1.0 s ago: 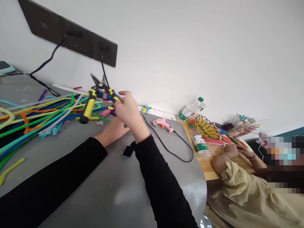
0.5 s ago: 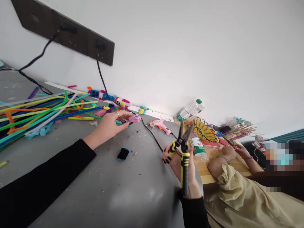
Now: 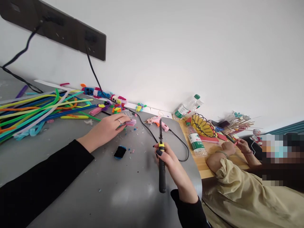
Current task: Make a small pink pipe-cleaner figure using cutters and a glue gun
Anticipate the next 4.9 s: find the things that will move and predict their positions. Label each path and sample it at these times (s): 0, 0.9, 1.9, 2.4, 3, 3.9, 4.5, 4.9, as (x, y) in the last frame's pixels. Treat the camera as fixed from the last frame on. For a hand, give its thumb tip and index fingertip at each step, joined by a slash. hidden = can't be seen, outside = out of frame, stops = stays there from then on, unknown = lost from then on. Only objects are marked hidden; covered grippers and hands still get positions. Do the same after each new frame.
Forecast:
yellow and black cutters: (165, 142) (144, 137) (148, 140) (147, 141) (144, 137) (143, 139) stops
left hand: (126, 123)/(131, 121) (124, 120)/(127, 118) (119, 116)/(123, 113) (120, 118)/(125, 116) (120, 119)/(125, 117) (122, 125)/(133, 122) (123, 127)/(133, 123) (124, 127)/(134, 123)

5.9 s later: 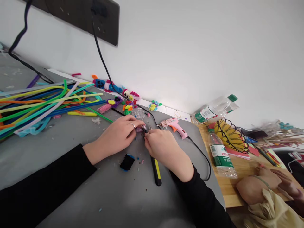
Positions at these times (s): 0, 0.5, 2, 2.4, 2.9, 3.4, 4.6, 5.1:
yellow and black cutters: (153, 155) (154, 159) (154, 159) (154, 159) (153, 156) (154, 155) (152, 144) (149, 144)
left hand: (135, 127)/(144, 125) (140, 121)/(139, 115) (140, 122)/(138, 117) (140, 123)/(137, 117) (140, 121)/(138, 116) (138, 120)/(138, 121) (135, 123)/(133, 126) (135, 123)/(133, 126)
right hand: (148, 138)/(149, 145) (149, 137)/(150, 145) (148, 136)/(149, 143) (148, 136)/(149, 142) (150, 136)/(154, 146) (151, 136)/(155, 146) (156, 109)/(160, 128) (148, 117)/(163, 133)

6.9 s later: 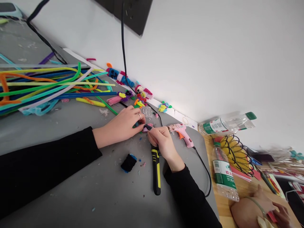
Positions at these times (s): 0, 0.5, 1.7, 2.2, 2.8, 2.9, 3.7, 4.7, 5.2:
yellow and black cutters: (156, 151) (156, 149) (167, 148) (178, 141) (197, 134) (214, 133) (180, 126) (162, 110) (166, 109)
pink and lilac pipe-cleaner bundle: (147, 128) (148, 128) (150, 126) (149, 126) (147, 121) (146, 117) (140, 90) (145, 100) (148, 108)
left hand: (144, 125)/(142, 126) (146, 125)/(143, 126) (149, 128)/(145, 127) (148, 127)/(143, 125) (145, 123)/(143, 120) (144, 119)/(142, 116) (133, 92)/(134, 86) (139, 101)/(142, 97) (144, 108)/(146, 106)
right hand: (146, 126)/(159, 144) (155, 135)/(162, 137) (162, 141)/(160, 133) (177, 131)/(171, 127) (204, 125)/(195, 123) (223, 127)/(215, 122) (177, 124)/(178, 110) (159, 114)/(150, 107) (176, 119)/(169, 113)

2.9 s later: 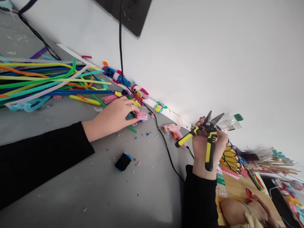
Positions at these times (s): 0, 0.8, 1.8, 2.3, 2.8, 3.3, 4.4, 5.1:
yellow and black cutters: (205, 133) (174, 125) (157, 110) (160, 109) stops
pink glue gun: (173, 130) (173, 130) (173, 130) (173, 130) (173, 130) (173, 130) (185, 133) (166, 123)
pink and lilac pipe-cleaner bundle: (142, 117) (136, 90) (141, 100) (144, 107) (146, 113) (144, 114) (145, 117) (140, 121)
left hand: (139, 118)/(138, 115) (130, 91)/(130, 86) (135, 100)/(138, 97) (140, 107)/(141, 105) (142, 112)/(143, 112) (142, 113)/(143, 114) (143, 115)/(143, 115) (138, 121)/(135, 120)
right hand: (214, 127)/(207, 122) (171, 124)/(172, 110) (154, 114)/(145, 107) (171, 119)/(164, 112) (149, 122)/(145, 123) (164, 122)/(159, 117) (189, 142)/(192, 142) (163, 128)/(171, 135)

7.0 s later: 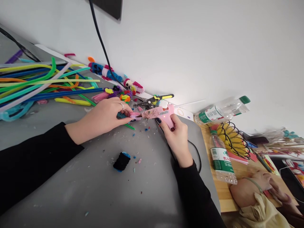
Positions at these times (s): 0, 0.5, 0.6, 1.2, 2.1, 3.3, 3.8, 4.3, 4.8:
pink glue gun: (162, 114) (162, 114) (164, 114) (170, 112) (174, 112) (179, 125) stops
pink and lilac pipe-cleaner bundle: (136, 116) (136, 116) (136, 116) (135, 115) (136, 111) (147, 125) (147, 127) stops
left hand: (133, 116)/(131, 117) (134, 116)/(131, 117) (133, 117)/(131, 117) (134, 116)/(131, 116) (134, 110)/(130, 110) (143, 122)/(141, 121) (145, 124)/(142, 123) (146, 124)/(142, 125) (146, 120)/(141, 127)
right hand: (161, 120)/(172, 128) (161, 121)/(170, 128) (163, 121)/(172, 128) (167, 119)/(177, 127) (172, 119)/(178, 126) (150, 130)/(154, 120) (151, 129)/(154, 126) (151, 130)/(155, 129) (151, 131)/(156, 131)

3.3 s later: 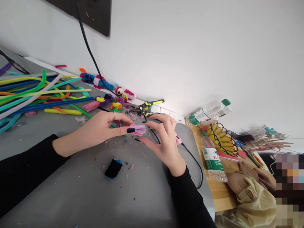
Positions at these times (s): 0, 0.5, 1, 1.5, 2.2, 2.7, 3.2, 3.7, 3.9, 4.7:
left hand: (133, 127)/(133, 127) (135, 129)/(133, 129) (136, 130)/(134, 131) (135, 125)/(132, 132) (126, 132)/(133, 133) unknown
right hand: (140, 135)/(143, 125) (142, 134)/(144, 130) (141, 135)/(144, 133) (141, 136)/(145, 135) (142, 137)/(146, 135) (142, 137)/(146, 136) (141, 137)/(146, 136) (142, 137)/(145, 135) (142, 137)/(146, 136) (142, 137)/(142, 134)

